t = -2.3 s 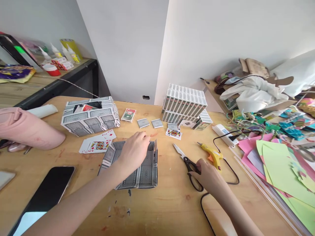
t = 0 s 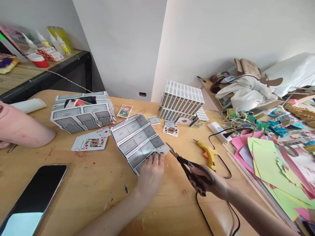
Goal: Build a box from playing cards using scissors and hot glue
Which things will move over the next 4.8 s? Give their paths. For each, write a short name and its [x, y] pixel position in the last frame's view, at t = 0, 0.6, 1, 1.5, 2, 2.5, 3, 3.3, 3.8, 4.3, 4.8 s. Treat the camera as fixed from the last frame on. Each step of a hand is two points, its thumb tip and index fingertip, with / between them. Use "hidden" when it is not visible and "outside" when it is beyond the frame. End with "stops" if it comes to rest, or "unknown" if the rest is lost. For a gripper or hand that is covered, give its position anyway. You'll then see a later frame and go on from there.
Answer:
open playing-card tray: [138, 142] [136, 143] [135, 144] [135, 144] [136, 142] [136, 141] [136, 138] [137, 138] [137, 138] [142, 135] [143, 133]
black-handled scissors: [186, 166] [178, 166] [174, 167] [175, 168] [181, 170] [183, 170] [184, 170] [184, 171] [184, 172] [186, 173] [185, 170]
left hand: [156, 164]/[162, 155] [157, 165]/[162, 155] [158, 164]/[162, 154] [158, 164]/[161, 154] [157, 165]/[162, 155] [154, 164]/[161, 156] [151, 164]/[159, 158] [151, 163]/[158, 157] [150, 164]/[158, 159] [150, 164]/[156, 160] [148, 160]/[154, 159]
right hand: [188, 166]/[192, 179] [180, 168]/[182, 183] [174, 167]/[173, 180] [174, 169]/[175, 182] [178, 172]/[184, 180] [180, 172]/[188, 179] [182, 175]/[191, 179] [182, 174]/[190, 181] [183, 175]/[191, 182] [187, 177]/[194, 184] [185, 170]/[192, 180]

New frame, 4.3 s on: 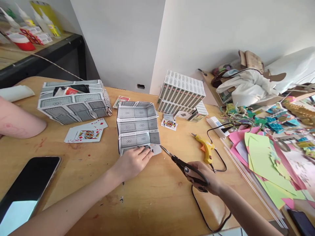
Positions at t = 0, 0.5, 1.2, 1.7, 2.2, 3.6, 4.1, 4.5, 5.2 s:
open playing-card tray: [138, 128] [139, 125] [139, 124] [144, 128] [139, 128] [145, 132] [145, 132] [143, 133] [145, 135]
black-handled scissors: [183, 167] [182, 163] [182, 160] [181, 161] [179, 147] [184, 167] stops
left hand: [146, 157]/[152, 153] [144, 154]/[151, 153] [141, 151]/[150, 152] [145, 159]/[151, 158] [141, 149]/[148, 150] [142, 132]/[137, 138] [140, 129]/[135, 136] [137, 130]/[133, 136] [140, 140]/[145, 129]
right hand: [184, 170]/[190, 177] [182, 163]/[188, 173] [184, 159]/[189, 167] [180, 160]/[186, 170] [184, 155]/[186, 158] [150, 147]/[155, 126] [150, 146]/[156, 125] [150, 147]/[155, 124] [148, 149]/[150, 124]

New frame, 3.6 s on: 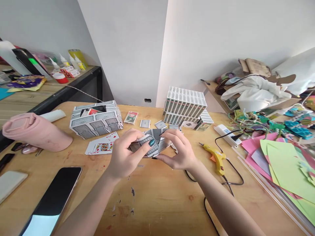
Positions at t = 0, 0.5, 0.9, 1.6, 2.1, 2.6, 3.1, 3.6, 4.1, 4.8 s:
open playing-card tray: [152, 142] [151, 143] [150, 143] [152, 145] [153, 143] [155, 139] [155, 144] [155, 143] [155, 143] [141, 144]
left hand: [149, 142]/[145, 148] [147, 140]/[143, 146] [145, 141]/[142, 146] [148, 149]/[151, 140] [144, 148]/[153, 143] [145, 157]/[152, 153] [147, 169]/[150, 173] [144, 168]/[149, 171] [144, 166]/[147, 169] [148, 175]/[156, 176]
right hand: [157, 156]/[160, 137] [157, 155]/[160, 136] [156, 156]/[159, 135] [155, 158]/[156, 135] [156, 158]/[154, 138] [156, 160]/[154, 151] [160, 164]/[154, 168] [160, 163]/[152, 167] [158, 163]/[152, 167] [160, 156]/[158, 159]

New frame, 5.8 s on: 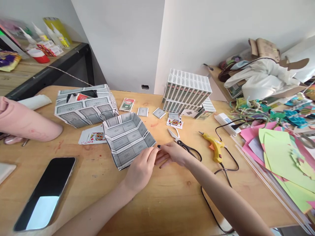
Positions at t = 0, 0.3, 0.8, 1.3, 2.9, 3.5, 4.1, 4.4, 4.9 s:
open playing-card tray: [129, 139] [131, 138] [145, 130] [160, 128] [118, 125] [111, 128] [110, 130] stops
black-handled scissors: [183, 145] [183, 145] [183, 145] [185, 150] [157, 157] [157, 156] [158, 156] [158, 155] [160, 156]
left hand: [154, 156]/[159, 151] [169, 178]/[167, 170] [148, 153]/[147, 149] [150, 136]/[144, 128] [137, 131]/[135, 123] [138, 133]/[136, 125] stops
right hand: [157, 149]/[156, 155] [156, 152]/[153, 150] [163, 150]/[161, 145] [187, 152]/[184, 149] [160, 164]/[155, 168] [159, 165]/[152, 166] [158, 164]/[153, 165] [157, 164]/[153, 165] [158, 165]/[158, 167]

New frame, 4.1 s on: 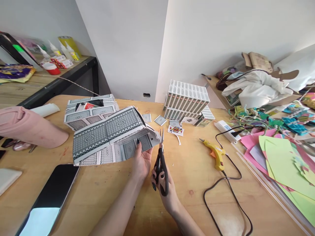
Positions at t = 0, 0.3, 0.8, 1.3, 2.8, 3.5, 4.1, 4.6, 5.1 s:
open playing-card tray: [114, 137] [114, 138] [114, 139] [115, 139] [107, 136] [107, 130] [105, 131] [108, 133] [111, 129]
black-handled scissors: [161, 161] [161, 161] [163, 162] [166, 164] [170, 167] [170, 168] [172, 168] [172, 171] [171, 171]
left hand: [140, 140]/[139, 134] [141, 140]/[140, 134] [141, 140]/[139, 134] [142, 141]/[138, 134] [139, 139]/[136, 133] [138, 139]/[136, 135] [137, 141]/[135, 134] [135, 140]/[136, 135] [138, 142]/[133, 135]
right hand: [161, 171]/[155, 172] [159, 171]/[155, 172] [160, 171]/[160, 174] [165, 174]/[166, 178] [167, 178]/[175, 181] [169, 178]/[174, 181] [172, 182]/[179, 182] [171, 188]/[178, 184] [175, 185]/[175, 184]

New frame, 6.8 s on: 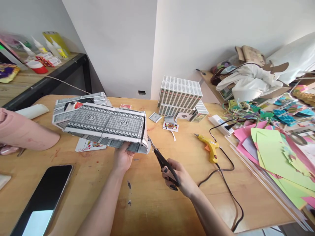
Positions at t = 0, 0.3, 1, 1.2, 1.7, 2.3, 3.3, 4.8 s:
open playing-card tray: [107, 127] [107, 126] [147, 134] [146, 135] [147, 137] [146, 130] [149, 129] [142, 139]
black-handled scissors: [162, 161] [165, 156] [171, 157] stops
left hand: [133, 140]/[127, 133] [132, 139]/[128, 135] [140, 150]/[143, 149] [137, 150]/[141, 157] [151, 137]/[145, 134] [144, 123]/[139, 127] [141, 129]/[155, 116] [137, 133]/[144, 133]
right hand: [161, 168]/[167, 170] [162, 165]/[172, 167] [168, 151]/[156, 143] [160, 151]/[152, 157] [159, 132]/[158, 133] [153, 140]/[154, 121] [148, 145]/[150, 120] [145, 153]/[145, 130]

